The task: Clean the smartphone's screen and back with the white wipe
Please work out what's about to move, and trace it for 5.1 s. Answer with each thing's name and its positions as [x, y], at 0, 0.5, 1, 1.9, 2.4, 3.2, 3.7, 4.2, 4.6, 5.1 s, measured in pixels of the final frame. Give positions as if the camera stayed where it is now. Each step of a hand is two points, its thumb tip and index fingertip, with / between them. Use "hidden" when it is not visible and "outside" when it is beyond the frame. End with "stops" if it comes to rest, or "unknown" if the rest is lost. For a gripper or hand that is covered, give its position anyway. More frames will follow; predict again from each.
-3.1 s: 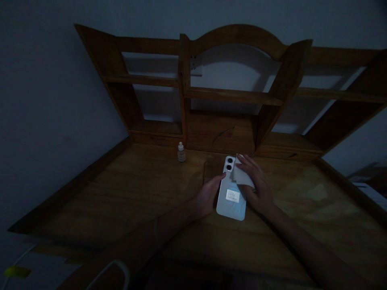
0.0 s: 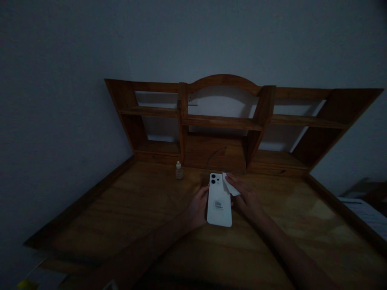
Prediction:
white smartphone: [220, 200] [217, 195] [218, 199] [212, 195] [214, 193] [215, 193] [216, 195] stops
white wipe: [230, 186] [228, 190] [230, 187] [221, 192] [213, 200] [210, 205] [214, 217] [226, 218] [230, 204] [230, 190]
left hand: [213, 185]/[226, 187] [207, 180]/[220, 183] [208, 182]/[221, 186] [209, 185]/[217, 184] [203, 181]/[217, 183] [203, 180]/[224, 184] [204, 181]/[225, 185] [209, 183]/[227, 187] [213, 187]/[225, 189] [214, 202]/[225, 194]
right hand: [235, 192]/[227, 177] [234, 196]/[223, 185] [234, 193]/[225, 179] [225, 200]/[218, 184] [218, 211]/[207, 192] [214, 220]/[200, 207] [220, 228]/[207, 230] [227, 220]/[221, 229] [237, 205]/[225, 213] [240, 199]/[225, 193]

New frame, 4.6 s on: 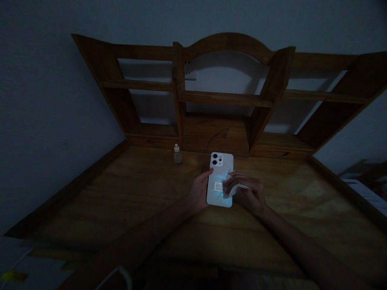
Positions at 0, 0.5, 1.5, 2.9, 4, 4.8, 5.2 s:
white wipe: [235, 187] [235, 173] [234, 171] [233, 166] stops
left hand: [215, 170]/[228, 173] [216, 185]/[227, 178] [218, 193]/[225, 171] [220, 196]/[226, 174] [220, 192]/[226, 176] [220, 189]/[228, 175] [220, 189]/[227, 174]
right hand: [243, 188]/[230, 196] [246, 182]/[229, 176] [240, 181]/[228, 172] [230, 181]/[225, 163] stops

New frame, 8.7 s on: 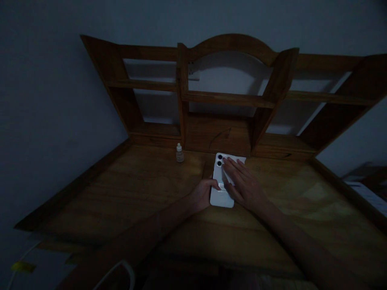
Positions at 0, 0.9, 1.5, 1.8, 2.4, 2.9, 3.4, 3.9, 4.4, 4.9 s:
white wipe: [232, 168] [234, 168] [236, 166] [234, 165] [236, 165] [238, 165] stops
right hand: [227, 183]/[223, 164] [231, 179]/[228, 162] [234, 179]/[232, 158] [234, 178]/[230, 159] [238, 175]/[236, 156] [242, 175]/[238, 156] [245, 177]/[235, 161] [244, 176]/[238, 158] [243, 173]/[239, 156] [243, 173]/[238, 156]

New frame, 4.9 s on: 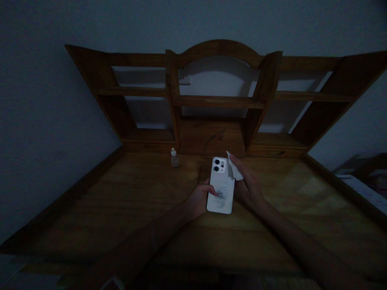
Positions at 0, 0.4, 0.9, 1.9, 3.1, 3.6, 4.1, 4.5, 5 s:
white wipe: [234, 168] [236, 165] [237, 165] [233, 164] [214, 182] [213, 182] [212, 193] [219, 200] [228, 190]
right hand: [238, 174]/[232, 157] [237, 174]/[234, 156] [236, 174]/[237, 161] [239, 173]/[232, 157] [219, 195]/[208, 178] [217, 195]/[205, 178] [217, 208]/[203, 200] [219, 206]/[216, 213] [231, 189]/[226, 196]

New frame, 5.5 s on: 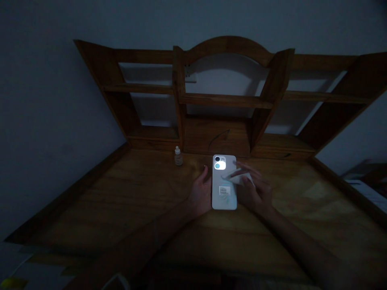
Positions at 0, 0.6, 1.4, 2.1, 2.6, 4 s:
white wipe: [237, 176] [233, 173] [228, 186] [230, 195] [229, 205] [234, 182]
right hand: [244, 179]/[234, 177] [239, 181]/[230, 174] [234, 189]/[223, 190] [232, 194]/[230, 207] [228, 203]/[229, 214] [240, 182]/[231, 186]

